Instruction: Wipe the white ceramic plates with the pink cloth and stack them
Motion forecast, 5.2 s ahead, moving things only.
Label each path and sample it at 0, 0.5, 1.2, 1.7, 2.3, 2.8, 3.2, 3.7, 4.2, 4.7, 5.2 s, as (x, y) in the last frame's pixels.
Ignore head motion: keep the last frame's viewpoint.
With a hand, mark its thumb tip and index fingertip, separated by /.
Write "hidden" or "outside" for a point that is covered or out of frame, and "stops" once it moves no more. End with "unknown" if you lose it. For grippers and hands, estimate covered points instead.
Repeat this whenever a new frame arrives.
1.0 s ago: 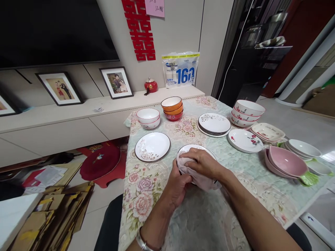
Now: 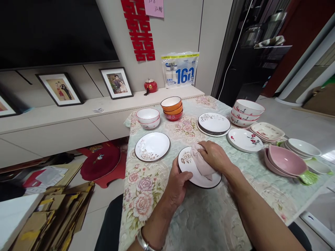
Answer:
white floral plate with dark rim: (200, 167) (200, 173) (201, 173) (204, 168) (205, 170) (202, 168) (202, 173) stops
pink cloth: (202, 162) (189, 168) (187, 164) (206, 159) (203, 159) (204, 160) (192, 161) (195, 160) (197, 166) (198, 169) (198, 171)
left hand: (192, 175)/(185, 154) (192, 183)/(190, 158) (192, 183)/(190, 158) (195, 177)/(193, 159) (193, 179)/(195, 159) (192, 177)/(190, 153) (192, 180)/(194, 159) stops
right hand: (201, 149)/(198, 144) (186, 158)/(178, 154) (186, 158)/(177, 155) (204, 146)/(200, 141) (199, 148)/(192, 144) (202, 146)/(199, 142) (189, 154)/(182, 149) (193, 151)/(187, 145) (193, 154)/(188, 151) stops

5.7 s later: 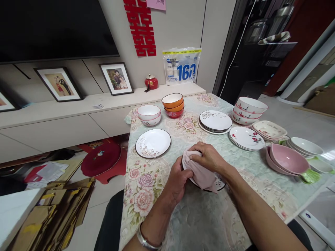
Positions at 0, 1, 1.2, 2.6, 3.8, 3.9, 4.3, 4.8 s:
right hand: (192, 156)/(187, 152) (192, 157)/(188, 153) (193, 164)/(188, 161) (192, 160)/(190, 157) stops

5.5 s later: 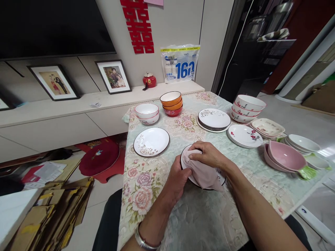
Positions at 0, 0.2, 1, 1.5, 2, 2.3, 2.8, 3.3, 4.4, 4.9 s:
pink cloth: (203, 171) (203, 171) (205, 171) (204, 169) (200, 171) (207, 166) (209, 169) (204, 170) (206, 157) (203, 159)
left hand: (192, 173)/(191, 152) (192, 172)/(191, 152) (192, 173)/(190, 153) (192, 172)/(190, 153) (192, 166)/(192, 153) (187, 157)/(190, 155) (187, 156)/(190, 154) (188, 157)/(189, 151) (192, 171)/(191, 155) (194, 171)/(190, 156)
right hand: (191, 156)/(188, 153) (191, 156)/(188, 153) (198, 155)/(196, 154) (199, 153)/(198, 151) (190, 155)/(185, 153) (199, 152)/(196, 150) (199, 154)/(195, 153) (193, 154)/(188, 152) (205, 140)/(204, 139) (199, 145)/(195, 142)

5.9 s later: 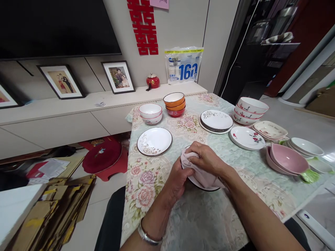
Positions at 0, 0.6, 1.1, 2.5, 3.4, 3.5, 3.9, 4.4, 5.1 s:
pink cloth: (198, 171) (205, 161) (201, 163) (202, 163) (202, 162) (198, 167) (202, 164) (203, 165) (202, 167)
right hand: (191, 158)/(186, 155) (201, 147)/(198, 145) (197, 150)/(193, 148) (200, 147)/(200, 145) (200, 148)/(198, 145) (193, 154)/(188, 150) (199, 148)/(197, 146) (199, 149)/(197, 146) (193, 149)/(193, 150)

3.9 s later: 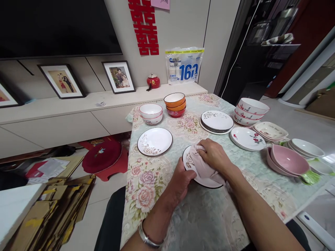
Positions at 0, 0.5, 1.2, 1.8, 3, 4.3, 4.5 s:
pink cloth: (203, 165) (203, 166) (203, 168) (203, 168) (202, 171) (205, 160) (193, 165)
right hand: (200, 149)/(198, 146) (199, 150)/(197, 147) (194, 150)/(194, 150) (195, 152)/(194, 149) (193, 157)/(190, 154) (203, 146)/(202, 145) (189, 155)/(183, 153)

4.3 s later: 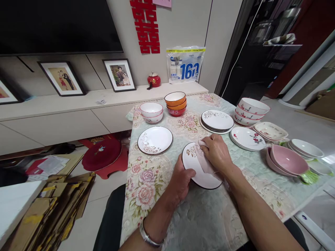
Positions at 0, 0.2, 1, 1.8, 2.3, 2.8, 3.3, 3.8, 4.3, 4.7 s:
white floral plate with dark rim: (203, 165) (205, 171) (205, 169) (206, 173) (201, 165) (208, 177) (206, 167) (207, 172) stops
pink cloth: (205, 159) (193, 164) (207, 162) (203, 162) (205, 159) (200, 165) (207, 160) (198, 166) (205, 164) (205, 162)
left hand: (196, 175)/(193, 152) (197, 178)/(197, 157) (198, 172)/(194, 153) (197, 179)/(198, 155) (195, 172)/(190, 150) (196, 178)/(198, 158) (194, 175)/(193, 155) (195, 177)/(197, 156) stops
right hand: (203, 145)/(202, 144) (189, 155)/(183, 152) (203, 147)/(205, 149) (196, 149)/(193, 149) (204, 146)/(205, 147) (193, 153)/(190, 154) (205, 145)/(206, 146) (192, 153)/(187, 152) (199, 147)/(198, 147) (200, 146)/(198, 145)

